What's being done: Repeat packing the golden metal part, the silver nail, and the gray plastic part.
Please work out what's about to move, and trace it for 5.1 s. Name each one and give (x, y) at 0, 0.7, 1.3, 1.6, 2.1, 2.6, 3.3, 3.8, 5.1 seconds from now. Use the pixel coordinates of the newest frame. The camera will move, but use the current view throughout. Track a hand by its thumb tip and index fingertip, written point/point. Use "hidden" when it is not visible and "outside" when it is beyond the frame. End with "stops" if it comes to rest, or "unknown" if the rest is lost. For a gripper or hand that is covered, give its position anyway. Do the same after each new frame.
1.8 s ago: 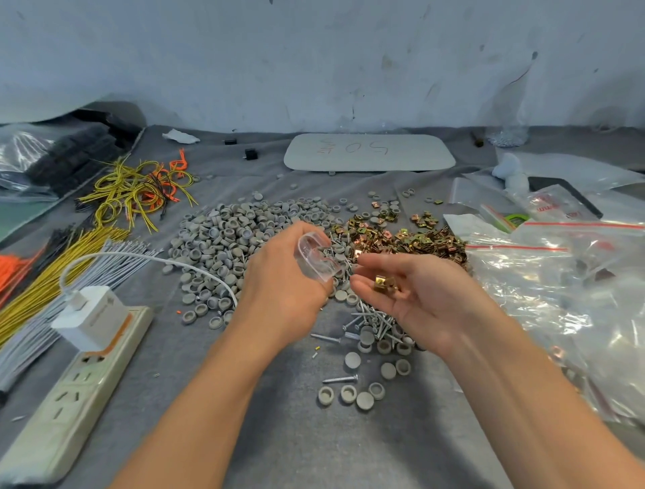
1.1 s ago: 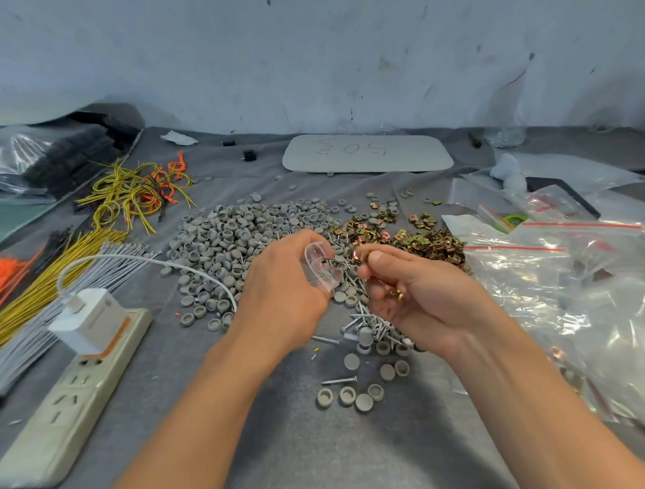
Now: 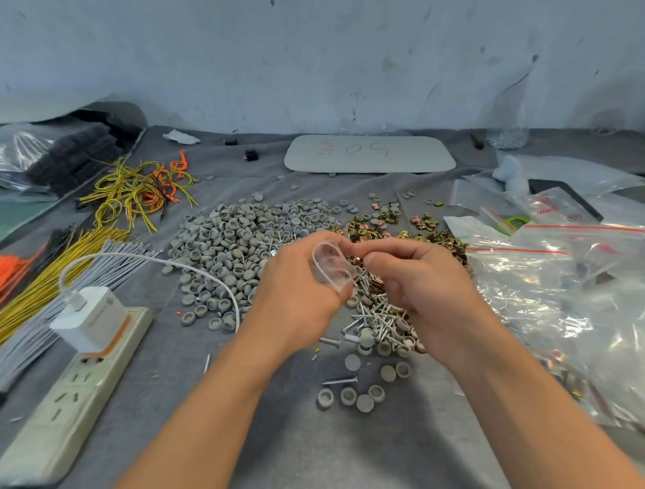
small clear zip bag: (332, 265) (306, 246) (328, 251) (322, 253) (303, 245) (327, 259) (335, 274) (321, 253) (317, 246)
few golden metal clips: hidden (311, 288) (335, 291) (333, 295) hidden hidden hidden hidden hidden
golden metal clip: hidden hidden hidden hidden hidden (356, 259) hidden hidden (372, 265)
left hand: (347, 284)/(358, 257) (303, 250)/(337, 194) (331, 275)/(355, 234) (333, 247)/(353, 231) (313, 270)/(330, 237) (322, 269)/(341, 247) (331, 288)/(362, 261) (341, 260)/(353, 245) (318, 231)/(330, 226)
right hand: (363, 267)/(351, 256) (323, 279)/(313, 275) (339, 264)/(337, 279) (347, 279)/(349, 273) (366, 291)/(357, 264) (355, 273)/(360, 259) (350, 275)/(342, 261) (405, 234)/(393, 231) (374, 268)/(370, 258)

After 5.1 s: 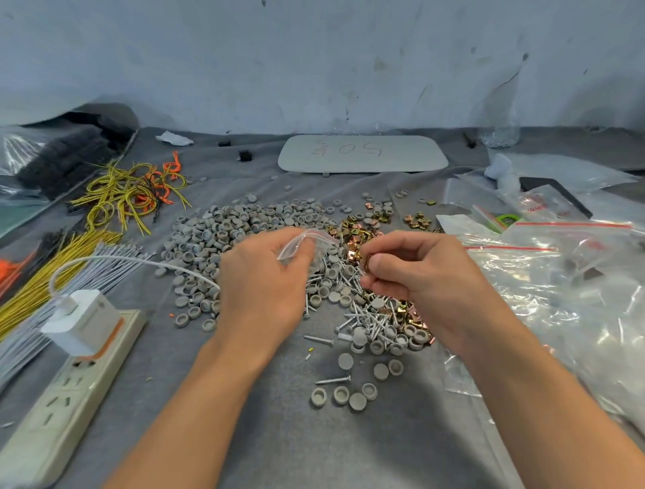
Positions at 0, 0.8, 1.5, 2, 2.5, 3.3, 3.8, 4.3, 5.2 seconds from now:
small clear zip bag: (308, 246) (318, 272) (323, 279) (319, 271) (315, 262) (290, 248) (304, 248) (325, 264) (319, 262)
few golden metal clips: hidden hidden hidden (307, 298) (315, 301) (291, 287) hidden hidden hidden
few silver nails: hidden hidden hidden hidden hidden hidden (355, 293) (378, 261) hidden
left hand: (309, 231)/(321, 226) (344, 278)/(361, 258) (329, 289)/(346, 238) (328, 256)/(342, 249) (322, 273)/(342, 262) (285, 254)/(304, 237) (298, 252)/(310, 245) (325, 280)/(327, 231) (318, 276)/(321, 235)
right hand: (365, 267)/(361, 257) (341, 272)/(327, 255) (326, 276)/(328, 271) (352, 274)/(323, 259) (357, 265)/(310, 211) (368, 321)/(348, 312) (358, 294)/(350, 295) (382, 257)/(370, 267) (374, 323)/(368, 330)

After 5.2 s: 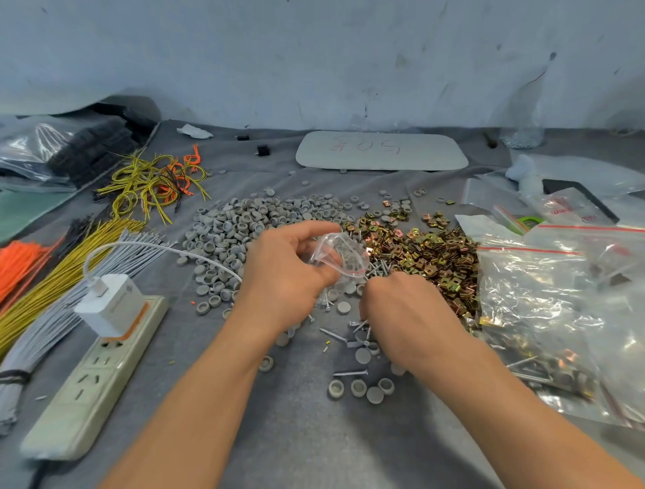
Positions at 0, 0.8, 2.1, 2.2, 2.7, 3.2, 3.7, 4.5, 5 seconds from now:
small clear zip bag: (340, 256) (342, 258) (342, 270) (337, 266) (336, 268) (336, 261) (288, 230) (343, 260) (353, 306)
few silver nails: hidden hidden (355, 268) (347, 266) (347, 268) (320, 265) (293, 261) hidden hidden
left hand: (338, 270)/(344, 229) (341, 274)/(349, 232) (343, 283)/(355, 289) (340, 281)/(354, 286) (343, 272)/(357, 273) (360, 288)/(374, 246) (281, 201)/(287, 197) (363, 282)/(366, 235) (376, 229)/(396, 283)
right hand: (392, 319)/(386, 325) (378, 327)/(373, 312) (360, 265)/(329, 267) (362, 259)/(330, 265) (361, 264)/(342, 258) (350, 263)/(328, 270) (380, 312)/(352, 298) (389, 327)/(386, 316) (374, 325)/(374, 323)

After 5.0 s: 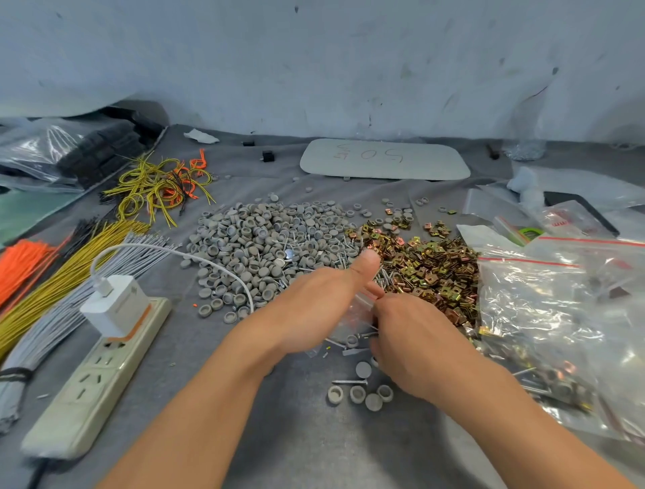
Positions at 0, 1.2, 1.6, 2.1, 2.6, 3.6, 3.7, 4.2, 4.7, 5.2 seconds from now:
small clear zip bag: (355, 313) (324, 272) (330, 272) (332, 288) (333, 289) (348, 288) (349, 290) (362, 268) (354, 257) (347, 257)
left hand: (379, 238)/(397, 291) (327, 265)/(305, 282) (329, 272)/(330, 287) (330, 280)/(325, 296) (336, 293)/(335, 302) (347, 283)/(349, 288) (350, 283)/(349, 285) (354, 279)/(361, 281) (342, 271)/(351, 274) (334, 265)/(344, 268)
right hand: (375, 332)/(375, 330) (392, 342)/(377, 316) (392, 329)/(386, 327) (396, 330)/(386, 325) (404, 324)/(392, 324) (363, 292)/(346, 298) (363, 298)/(352, 311) (360, 278)/(350, 278) (368, 270)/(343, 279) (373, 293)/(344, 253)

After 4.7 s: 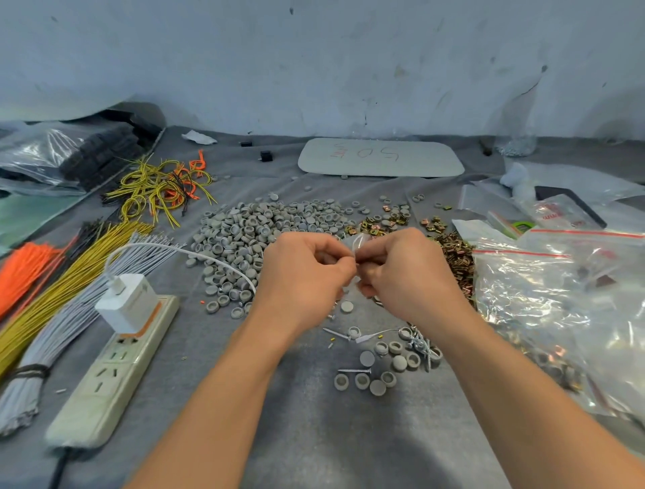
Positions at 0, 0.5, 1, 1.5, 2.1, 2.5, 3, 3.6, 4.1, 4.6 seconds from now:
small clear zip bag: (356, 251) (349, 252) (354, 263) (270, 219) (252, 264) (246, 266) (240, 270) (271, 274) (284, 281) (286, 281)
few golden metal clips: hidden hidden hidden (275, 261) (252, 285) (238, 299) (234, 300) hidden hidden hidden
left hand: (345, 265)/(354, 267) (337, 260)/(348, 262) (345, 261)/(356, 260) (248, 201)/(248, 197) (239, 229)/(241, 245) (238, 239)/(234, 242) (233, 242)/(230, 243) (266, 260)/(273, 244) (280, 266)/(289, 251) (283, 266)/(293, 253)
right hand: (370, 264)/(346, 272) (375, 286)/(347, 248) (375, 258)/(343, 247) (364, 279)/(343, 272) (327, 270)/(300, 261) (288, 317)/(277, 294) (279, 321)/(269, 317) (332, 274)/(321, 258) (336, 259)/(319, 248) (336, 259)/(324, 248)

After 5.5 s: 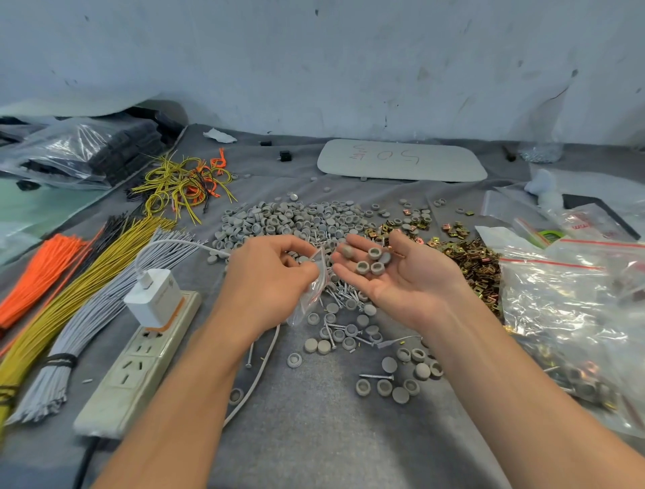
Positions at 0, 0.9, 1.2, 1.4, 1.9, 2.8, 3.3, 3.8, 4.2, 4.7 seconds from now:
small clear zip bag: (312, 284) (329, 273) hidden hidden hidden (307, 274) (305, 269) (308, 263) (320, 265) (332, 267)
handful of gray plastic caps: (370, 260) (369, 272) (358, 281) (351, 284) (344, 273) (317, 266) (319, 264) (321, 262) (322, 261) (331, 277)
left hand: (309, 267)/(320, 257) (330, 261)/(330, 265) (333, 256)/(344, 236) (325, 252)/(341, 222) (310, 251)/(324, 220) (292, 247)/(312, 219) (290, 237)/(313, 208) (295, 240)/(316, 208) (297, 236)/(322, 208) (306, 237)/(326, 204)
right hand: (391, 236)/(347, 248) (373, 237)/(336, 262) (362, 228)/(323, 267) (355, 223)/(327, 260) (339, 235)/(325, 251) (340, 282)/(316, 245) (348, 234)/(341, 223) (311, 263)/(314, 278) (337, 251)/(342, 262) (365, 236)/(356, 241)

